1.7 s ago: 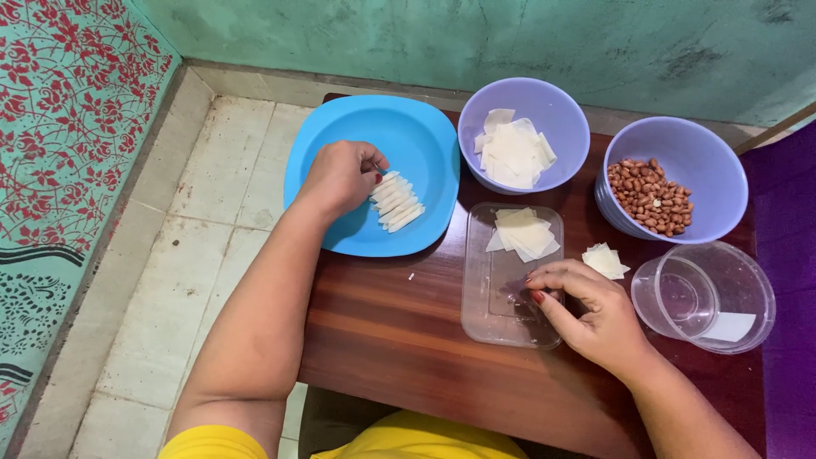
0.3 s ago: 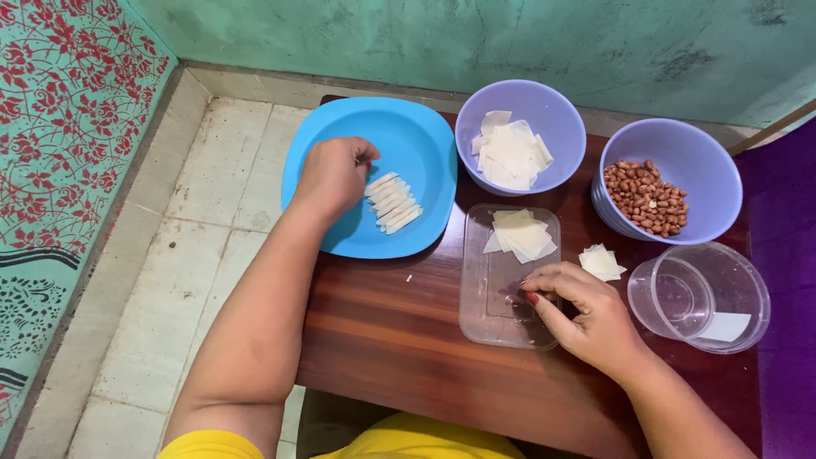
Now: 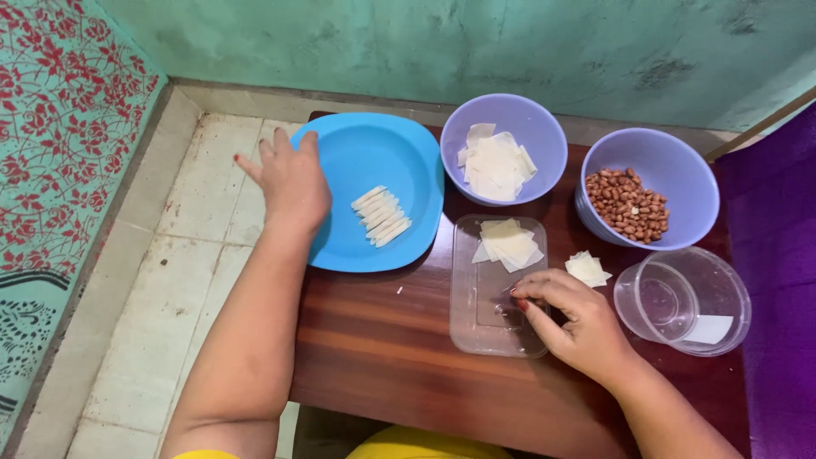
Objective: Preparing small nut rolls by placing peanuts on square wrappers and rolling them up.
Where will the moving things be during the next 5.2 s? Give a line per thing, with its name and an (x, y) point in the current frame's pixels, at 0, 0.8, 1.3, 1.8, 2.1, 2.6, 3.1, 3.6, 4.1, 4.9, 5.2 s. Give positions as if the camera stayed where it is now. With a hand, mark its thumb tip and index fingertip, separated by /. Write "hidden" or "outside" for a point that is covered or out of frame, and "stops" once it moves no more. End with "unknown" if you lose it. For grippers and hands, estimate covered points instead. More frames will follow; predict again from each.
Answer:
square white pastry wrapper: hidden hidden hidden (522, 210) (500, 291) (499, 298) (499, 290) (493, 299) stops
left hand: (302, 169)/(310, 137) (465, 150)/(472, 156) (497, 137)/(489, 141) (504, 219)/(508, 211) (486, 307)/(494, 293) (473, 285)/(479, 271) (484, 306)/(475, 313) (461, 299)/(458, 305) (492, 314)/(480, 312) (486, 315)/(481, 313) (483, 316)/(482, 306)
right hand: (521, 301)/(512, 295) (518, 305)/(510, 300) (522, 305)/(513, 301) (531, 301)/(546, 253) (523, 300)/(524, 258) (511, 293)/(505, 287) (523, 315)/(503, 311) (524, 328)/(516, 330) (611, 335)/(565, 298) (644, 208)/(630, 210) (650, 199)/(642, 196)

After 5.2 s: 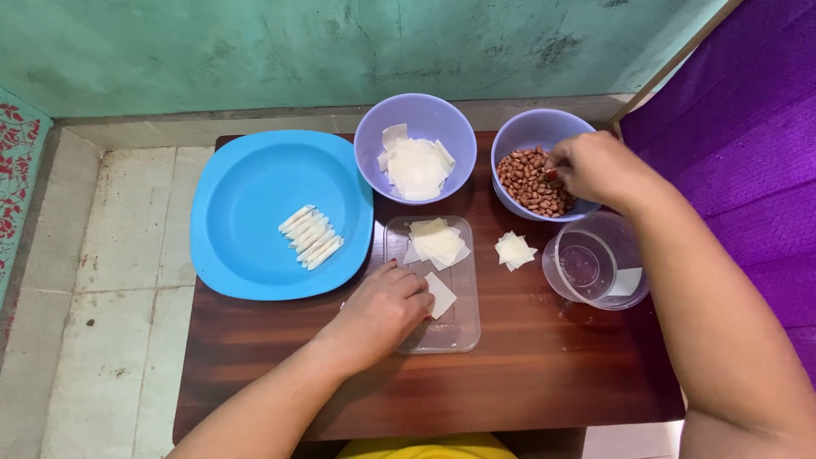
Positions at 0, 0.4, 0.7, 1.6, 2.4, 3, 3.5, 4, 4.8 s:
reddish-brown peanut: (551, 172) (457, 307) (438, 311) (441, 314) hidden hidden hidden hidden hidden
right hand: (561, 172)/(554, 170) (473, 302)/(462, 306) (448, 305)/(446, 307) (444, 314)/(445, 310) (445, 319)/(445, 309) (446, 309)/(450, 309) (445, 313)/(449, 310) (446, 310)/(456, 314) (449, 307)/(450, 305)

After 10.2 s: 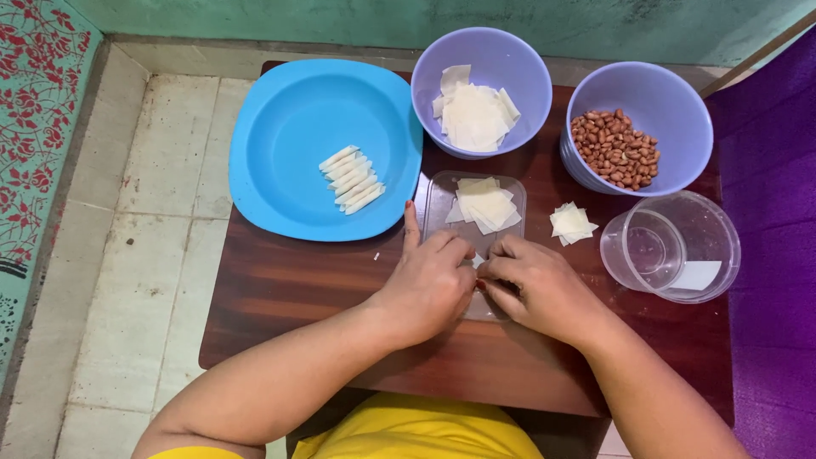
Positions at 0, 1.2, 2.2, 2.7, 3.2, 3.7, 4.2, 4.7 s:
square white pastry wrapper: (478, 263) (478, 265) (485, 267) (480, 266) (484, 270) (496, 284) (509, 267) (497, 260)
left hand: (468, 280)/(465, 277) (468, 277)/(470, 270) (468, 269)/(467, 263) (469, 268)/(468, 260) (470, 271)/(466, 271) (475, 288)/(476, 288) (489, 280)/(507, 273) (484, 271)/(488, 261)
right hand: (482, 284)/(495, 282) (484, 282)/(494, 275) (484, 275)/(485, 265) (487, 273)/(489, 267) (484, 280)/(480, 260) (486, 288)/(481, 283) (495, 278)/(496, 273) (496, 276)/(494, 255)

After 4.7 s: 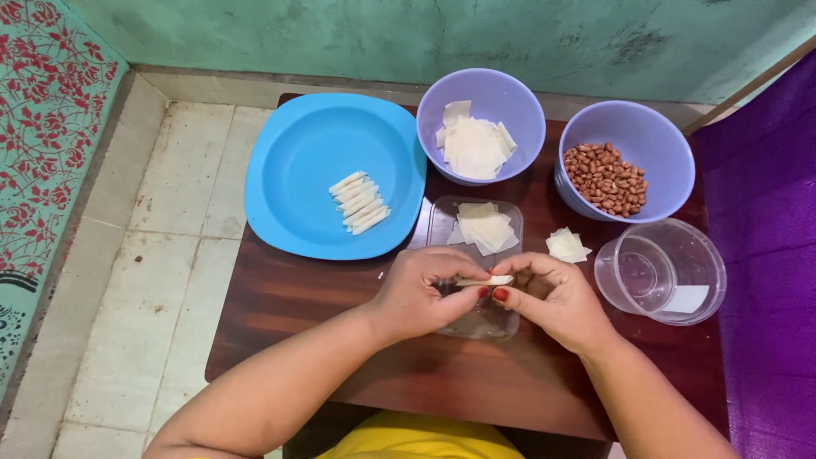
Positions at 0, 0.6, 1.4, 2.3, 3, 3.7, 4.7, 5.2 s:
square white pastry wrapper: (497, 280) (486, 282) (345, 168) (348, 173) (349, 174) (348, 172) (364, 168) (485, 273)
left hand: (485, 290)/(489, 280) (469, 289)/(467, 289) (338, 175)/(340, 172) (337, 173)/(342, 176) (338, 174)/(344, 170) (340, 178)/(344, 175) (358, 180)/(365, 170) (481, 283)/(483, 263)
right hand: (496, 295)/(495, 276) (490, 293)/(486, 278) (495, 279)/(494, 262) (491, 274)/(491, 263) (490, 274)/(490, 266) (493, 273)/(493, 265) (492, 281)/(491, 269) (492, 289)/(492, 279)

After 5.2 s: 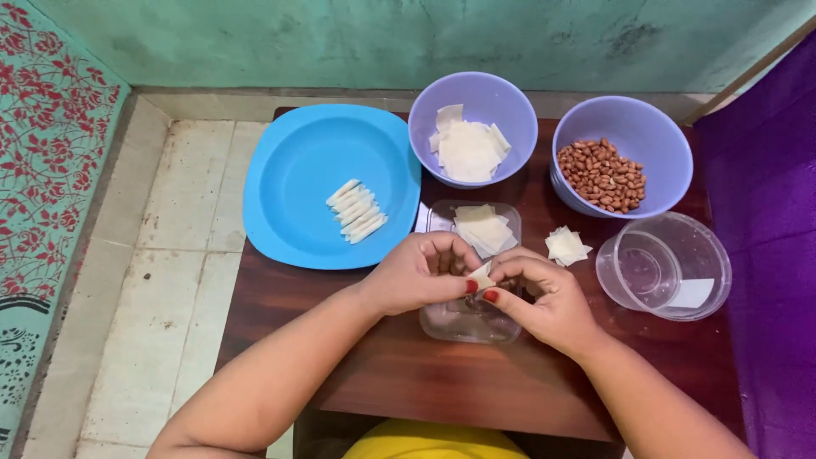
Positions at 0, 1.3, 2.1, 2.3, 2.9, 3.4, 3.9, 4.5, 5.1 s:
left hand: (477, 287)/(478, 266) (474, 285)/(473, 293) (471, 287)/(474, 293) (471, 289)/(479, 288) (466, 292)/(480, 276) (468, 295)/(493, 261) (469, 294)/(496, 256) (466, 294)/(482, 272) (466, 283)/(480, 270)

